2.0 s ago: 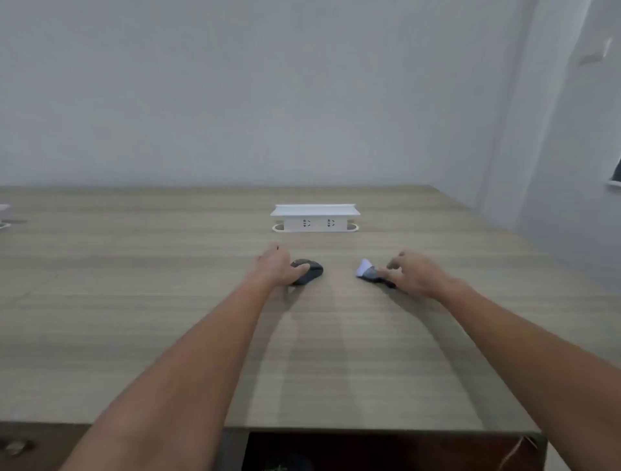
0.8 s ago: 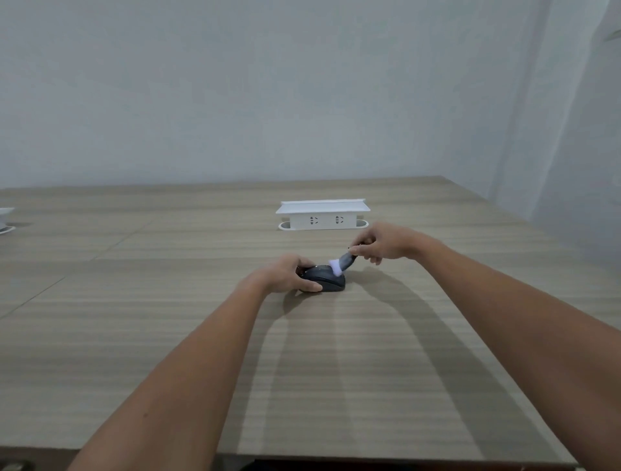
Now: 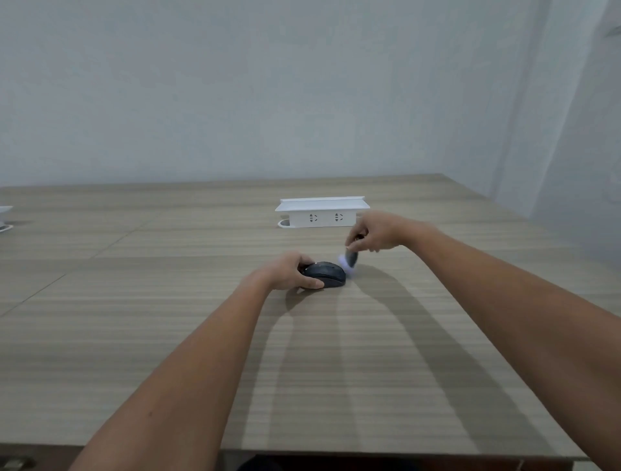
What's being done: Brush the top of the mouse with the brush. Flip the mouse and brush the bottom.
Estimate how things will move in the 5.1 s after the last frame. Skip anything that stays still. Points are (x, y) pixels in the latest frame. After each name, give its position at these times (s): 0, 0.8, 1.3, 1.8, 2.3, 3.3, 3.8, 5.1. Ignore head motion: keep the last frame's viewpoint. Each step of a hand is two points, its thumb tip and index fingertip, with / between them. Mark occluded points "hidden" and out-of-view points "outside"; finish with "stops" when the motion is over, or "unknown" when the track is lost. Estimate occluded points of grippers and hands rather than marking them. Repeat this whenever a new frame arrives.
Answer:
small gray brush with white bristles: (350, 257) (336, 260) (355, 261) (334, 255) (340, 256) (344, 258) (347, 254) (354, 270)
left hand: (322, 284)/(318, 279) (324, 284)/(314, 282) (326, 284)/(315, 282) (321, 281)/(318, 277) (319, 282)/(320, 273) (316, 282)/(319, 269) (321, 283)/(320, 274) (319, 266)/(320, 271)
right hand: (351, 246)/(349, 246) (343, 249)/(339, 248) (356, 257)/(348, 255) (339, 248)/(333, 243) (343, 246)/(339, 244) (348, 246)/(344, 248) (352, 245)/(346, 245) (367, 268)/(359, 270)

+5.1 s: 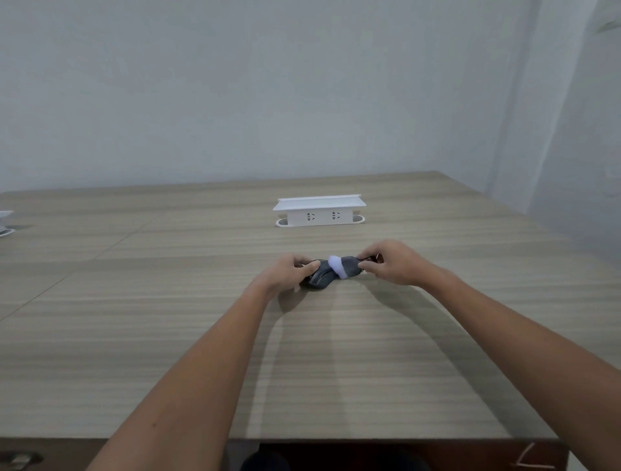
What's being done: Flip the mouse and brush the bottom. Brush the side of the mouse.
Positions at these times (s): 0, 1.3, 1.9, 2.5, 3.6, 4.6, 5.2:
black computer mouse: (319, 275) (318, 271) (315, 272) (315, 271) (316, 271) (331, 277) (336, 278)
small gray brush with white bristles: (349, 266) (347, 264) (333, 271) (335, 265) (341, 267) (346, 254) (356, 257)
left hand: (316, 263)/(317, 268) (316, 258)/(314, 270) (316, 258)/(314, 270) (316, 257)/(314, 270) (316, 257)/(312, 272) (323, 253)/(321, 274) (329, 292)/(338, 262)
right hand: (362, 264)/(355, 266) (346, 258)/(356, 263) (336, 259)/(342, 267) (338, 256)/(341, 264) (341, 256)/(347, 264) (349, 246)/(356, 252) (359, 246)/(373, 254)

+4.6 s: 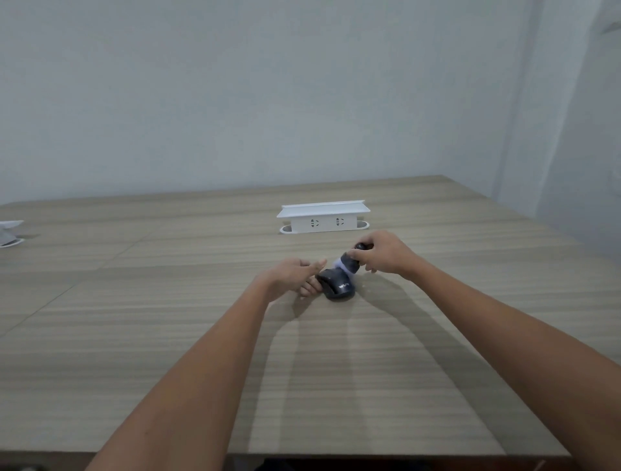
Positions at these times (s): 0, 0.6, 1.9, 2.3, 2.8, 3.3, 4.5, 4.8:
small gray brush with white bristles: (350, 261) (361, 264) (347, 260) (352, 265) (372, 264) (356, 259) (375, 269) (372, 269)
left hand: (327, 260)/(325, 282) (334, 300)/(343, 269) (341, 300)/(337, 285) (340, 300)/(338, 285) (342, 301)/(337, 285) (343, 300)/(338, 286) (333, 270)/(340, 267) (333, 269)/(341, 266)
right hand: (353, 253)/(360, 259) (364, 253)/(378, 261) (350, 253)/(360, 261) (358, 254)/(364, 263) (374, 255)/(382, 264) (363, 249)/(371, 259) (373, 267)/(369, 267) (370, 266)/(366, 268)

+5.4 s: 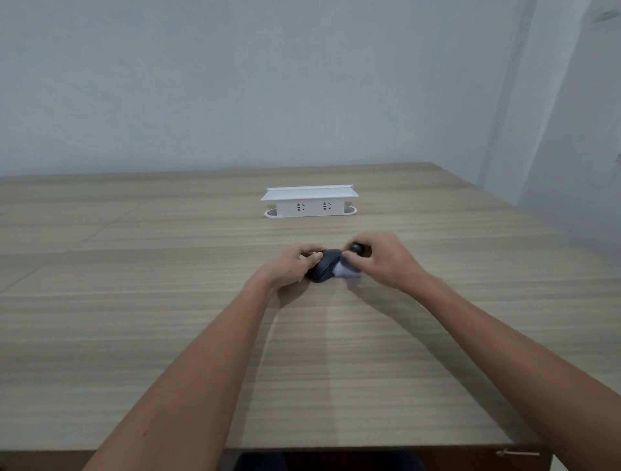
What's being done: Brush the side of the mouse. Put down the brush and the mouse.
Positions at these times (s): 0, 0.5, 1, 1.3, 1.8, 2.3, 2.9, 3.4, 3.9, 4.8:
small gray brush with white bristles: (350, 261) (348, 256) (343, 257) (337, 266) (359, 248) (352, 245) (359, 253) (348, 256) (357, 266) (346, 269)
left hand: (320, 254)/(327, 250) (317, 254)/(325, 251) (317, 254)/(325, 250) (316, 253)/(323, 249) (317, 253)/(324, 248) (318, 253)/(324, 248) (317, 252)/(322, 248) (318, 252)/(313, 256) (311, 257)/(318, 249) (307, 281)/(321, 261)
right hand: (348, 254)/(347, 258) (349, 249)/(348, 251) (345, 248)/(344, 252) (341, 257)/(340, 260) (358, 242)/(356, 245) (357, 239)/(356, 245) (361, 248)/(357, 253) (353, 248)/(350, 256) (359, 255)/(358, 262) (349, 260)/(345, 263)

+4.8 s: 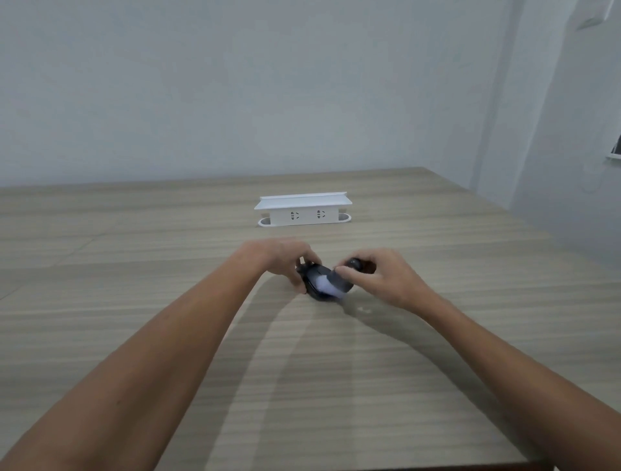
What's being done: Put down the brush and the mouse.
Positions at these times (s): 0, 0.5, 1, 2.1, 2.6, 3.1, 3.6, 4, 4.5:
black computer mouse: (316, 282) (320, 281) (314, 278) (314, 279) (305, 275) (291, 279) stops
small gray brush with white bristles: (341, 279) (359, 269) (338, 281) (338, 278) (355, 266) (350, 272) stops
left hand: (302, 292)/(316, 270) (303, 289)/(315, 268) (305, 289)/(315, 266) (305, 293)/(303, 275) (301, 281)/(285, 277) (293, 281)/(268, 278) (267, 253)/(263, 259) (255, 275)/(236, 260) (250, 281)/(237, 269)
right hand: (344, 270)/(340, 273) (356, 261)/(351, 264) (336, 270)/(334, 274) (336, 273)/(332, 275) (354, 265)/(350, 264) (353, 286)/(342, 273) (362, 268)/(355, 257) (395, 265)/(396, 251) (397, 270)/(397, 258)

